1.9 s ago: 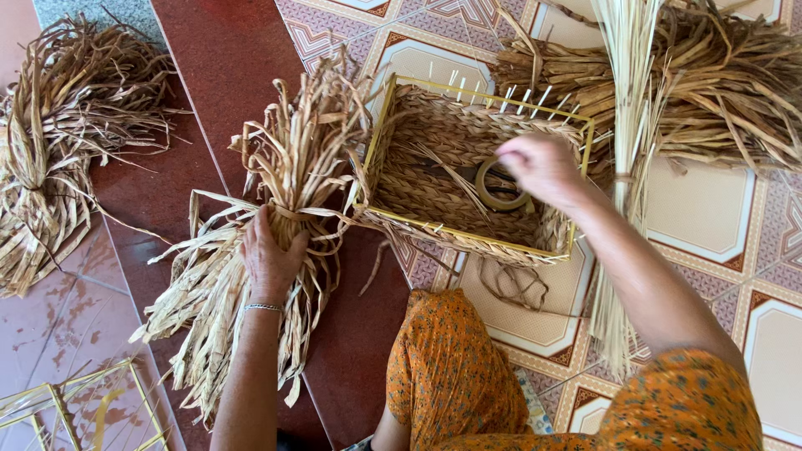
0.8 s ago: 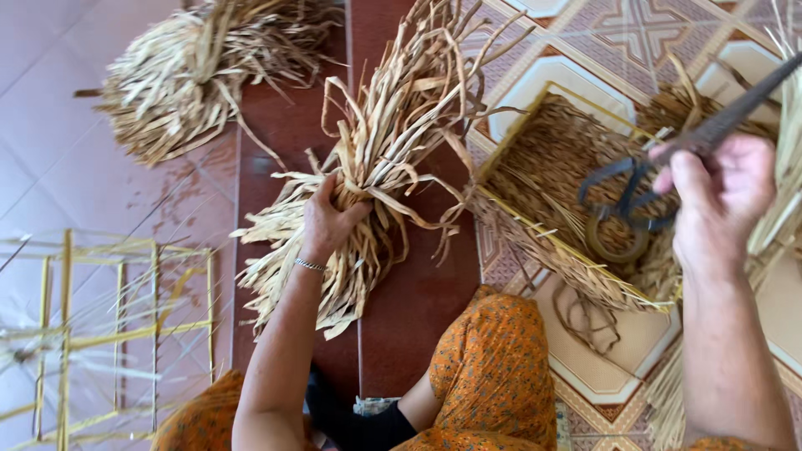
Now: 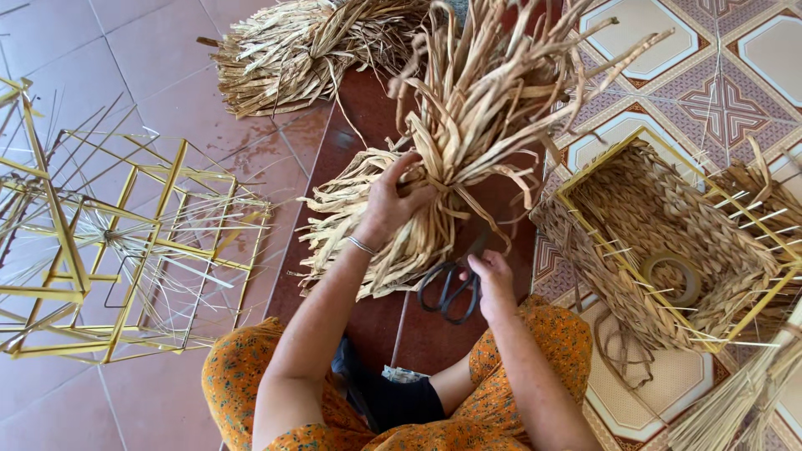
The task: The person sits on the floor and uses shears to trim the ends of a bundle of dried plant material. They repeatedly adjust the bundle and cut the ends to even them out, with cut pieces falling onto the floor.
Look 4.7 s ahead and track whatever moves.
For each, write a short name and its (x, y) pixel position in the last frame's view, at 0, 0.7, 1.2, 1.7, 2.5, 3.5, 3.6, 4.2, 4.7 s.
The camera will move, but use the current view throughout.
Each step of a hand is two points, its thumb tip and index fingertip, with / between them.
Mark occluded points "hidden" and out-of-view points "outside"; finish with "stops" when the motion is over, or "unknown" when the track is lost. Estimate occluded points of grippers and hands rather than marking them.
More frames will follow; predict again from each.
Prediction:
bundle of dried water hyacinth stalks: (436, 178) (461, 200) (424, 210) (445, 215) (450, 221) (461, 218) (462, 219) (461, 216) (458, 208)
black metal shears: (461, 273) (482, 282) (479, 293) stops
left hand: (434, 189)/(419, 149) (447, 190)/(447, 183) (405, 209)/(403, 212) (405, 231)/(411, 228) (415, 241)/(415, 234) (384, 222)/(378, 217) (388, 224)/(379, 225) (382, 221)/(368, 221) (423, 263)/(403, 196)
right hand: (469, 259)/(473, 256) (496, 265)/(499, 262) (456, 270)/(482, 242) (464, 203)/(475, 187) (472, 224)/(484, 208) (491, 217)/(499, 206) (490, 217)/(500, 206) (486, 216)/(495, 206) (474, 218)/(486, 201)

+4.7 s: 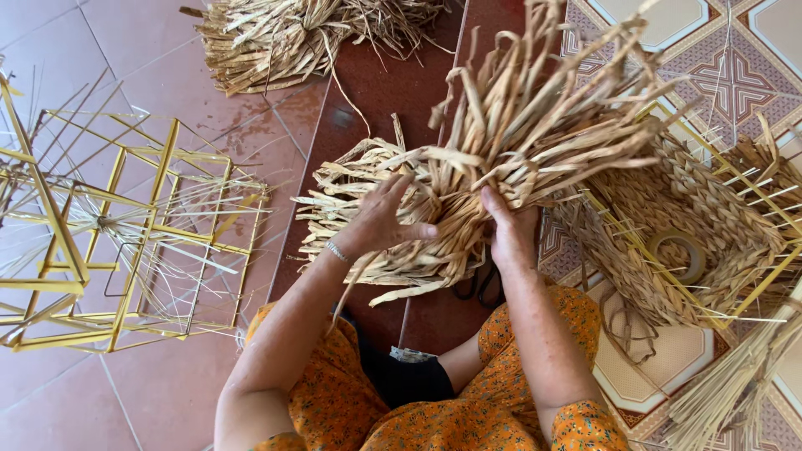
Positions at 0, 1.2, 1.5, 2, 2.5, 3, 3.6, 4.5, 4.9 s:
bundle of dried water hyacinth stalks: (470, 182) (268, 133) (299, 154) (323, 151) (318, 38) (494, 73) (451, 199) (467, 209) (470, 194)
woven basket with yellow wire frame: (677, 225) (677, 225) (677, 225) (648, 227) outside (790, 409) (783, 433) stops
left hand: (434, 238)/(412, 170) (249, 134)/(268, 141) (250, 147)/(258, 160) (269, 107)/(273, 96) outside outside (341, 214)/(362, 223) (399, 235)/(396, 230) (439, 249)/(441, 195)
right hand: (487, 192)/(499, 174) (560, 229)/(558, 224) (733, 282)/(800, 303) (689, 302)/(698, 301) (784, 425)/(785, 423) outside (726, 409)/(731, 414) (475, 292)/(488, 278) (471, 281)/(470, 283)

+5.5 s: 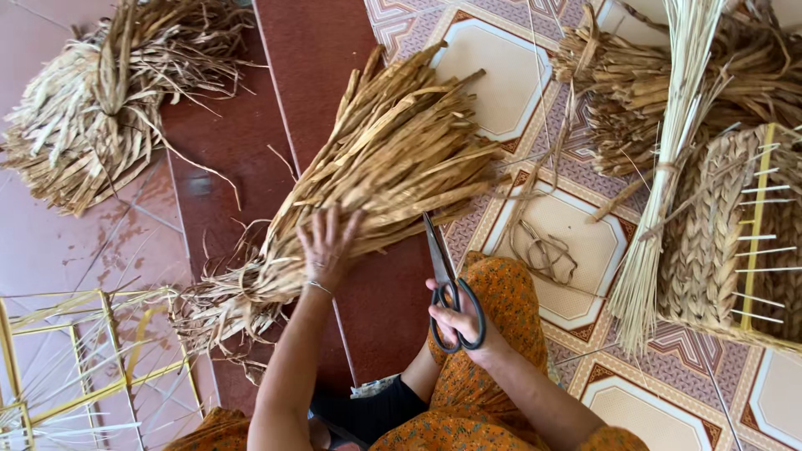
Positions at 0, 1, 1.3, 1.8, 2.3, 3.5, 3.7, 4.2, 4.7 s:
bundle of dried water hyacinth stalks: (351, 188) (301, 220) stops
black metal shears: (447, 286) (466, 205) (435, 228) (374, 292) (395, 285) (470, 230) (458, 231) (422, 253) (418, 258)
small handful of dried stalks: hidden hidden hidden (326, 278) (355, 264) (353, 220) (369, 187) (370, 217) (370, 223)
left hand: (341, 245)/(358, 209) (393, 260)/(400, 240) (392, 244)/(385, 245) (332, 267)/(337, 265) (361, 253)/(364, 254) (369, 219)/(354, 214) (397, 191)/(389, 192) (385, 218)/(389, 216) (388, 222)/(384, 222)
right hand: (434, 311)/(428, 285) (461, 215)/(454, 201) (429, 238)/(425, 219) (365, 311)/(369, 276) (387, 298)/(393, 271) (481, 227)/(450, 230) (464, 225)/(442, 253) (424, 259)/(411, 250) (417, 268)/(409, 258)

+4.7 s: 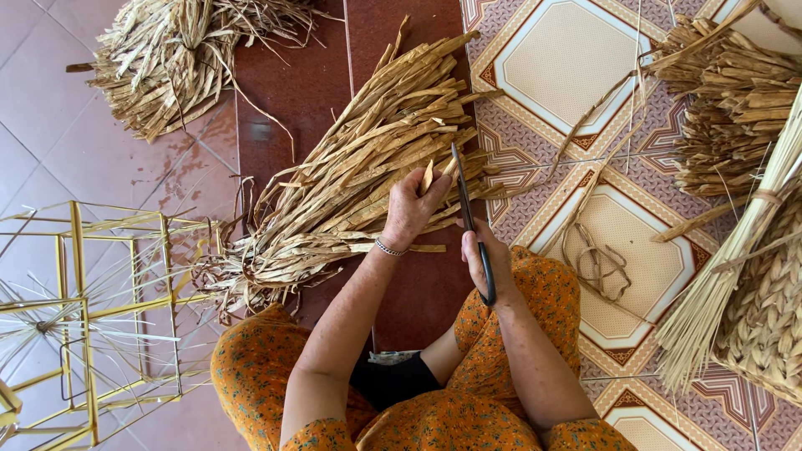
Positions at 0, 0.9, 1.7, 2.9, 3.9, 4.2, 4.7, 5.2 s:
black metal shears: (470, 223) (480, 220) (485, 217) (530, 220) (459, 233) (455, 235) (454, 237) (517, 211)
small handful of dried stalks: (429, 179) (431, 180) (419, 202) (411, 190) (400, 183) (401, 189) (400, 190) (424, 206)
left hand: (447, 180)/(442, 181) (446, 181)/(443, 181) (425, 216)/(417, 210) (428, 188)/(427, 187) (422, 183)/(425, 184) (422, 190)/(425, 194) (420, 189)/(424, 197) (438, 214)/(423, 205)
right hand: (467, 232)/(459, 222) (482, 227)/(463, 231) (483, 220)/(473, 214) (542, 218)/(503, 215) (455, 241)/(451, 230) (449, 243)/(448, 233) (450, 246)/(450, 239) (526, 210)/(496, 212)

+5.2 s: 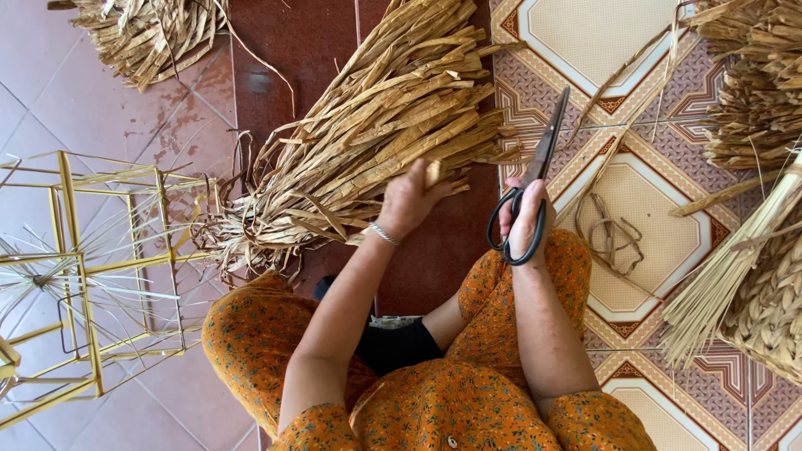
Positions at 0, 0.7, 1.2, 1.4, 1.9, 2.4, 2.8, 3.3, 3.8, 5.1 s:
black metal shears: (531, 184) (461, 208) (447, 221) (450, 223) (538, 188) (501, 193) (442, 222) (444, 224) (523, 189) (445, 219)
small handful of dried stalks: (431, 175) (391, 160) (391, 171) (394, 171) (433, 182) (435, 184) (384, 173) (390, 175) (414, 179) (391, 170)
left hand: (446, 185)/(430, 174) (409, 165)/(415, 164) (414, 174)/(418, 180) (414, 175)/(420, 184) (447, 196)/(431, 184) (451, 190)/(440, 195) (405, 174)/(404, 189) (407, 176)/(411, 185) (436, 187)/(415, 177) (412, 169)/(414, 172)
right hand: (542, 183)/(509, 184) (456, 216)/(453, 202) (443, 230)/(442, 216) (447, 233)/(449, 225) (553, 184)/(513, 183) (497, 195)/(485, 190) (434, 232)/(442, 209) (441, 232)/(443, 227) (533, 187)/(500, 188) (443, 225)/(440, 215)

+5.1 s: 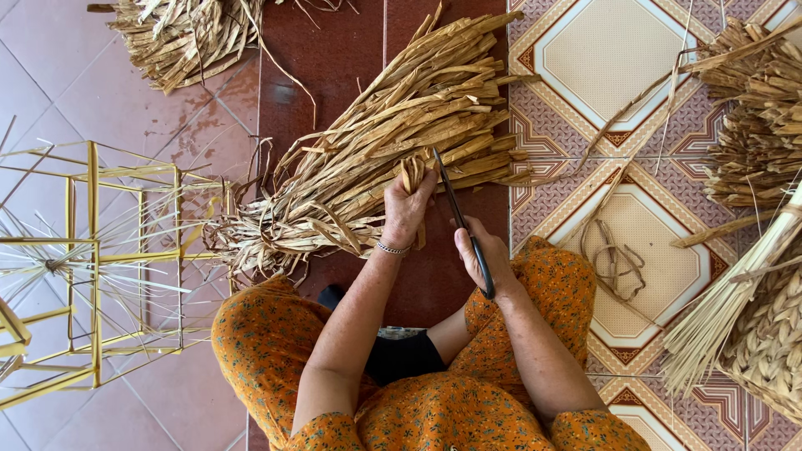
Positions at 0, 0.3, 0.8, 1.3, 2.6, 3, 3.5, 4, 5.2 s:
black metal shears: (461, 225) (461, 226) (464, 225) (550, 203) (479, 217) (468, 222) (467, 222) (472, 215) (465, 226)
small handful of dried stalks: (412, 174) (410, 174) (415, 175) (447, 186) (420, 178) (418, 175) (426, 168) (436, 168) (411, 177)
left hand: (433, 175)/(434, 178) (431, 173)/(433, 177) (435, 177)/(437, 181) (438, 188)/(432, 193) (440, 176)/(441, 181) (441, 176)/(439, 179) (447, 171)/(445, 180) (455, 178)/(458, 178) (434, 178)/(437, 177)
right hand: (460, 231)/(455, 222) (458, 233)/(455, 223) (465, 231)/(458, 229) (569, 201)/(528, 195) (476, 226)/(464, 213) (465, 230)/(456, 222) (467, 227)/(458, 226) (481, 224)/(461, 230) (468, 234)/(458, 223)

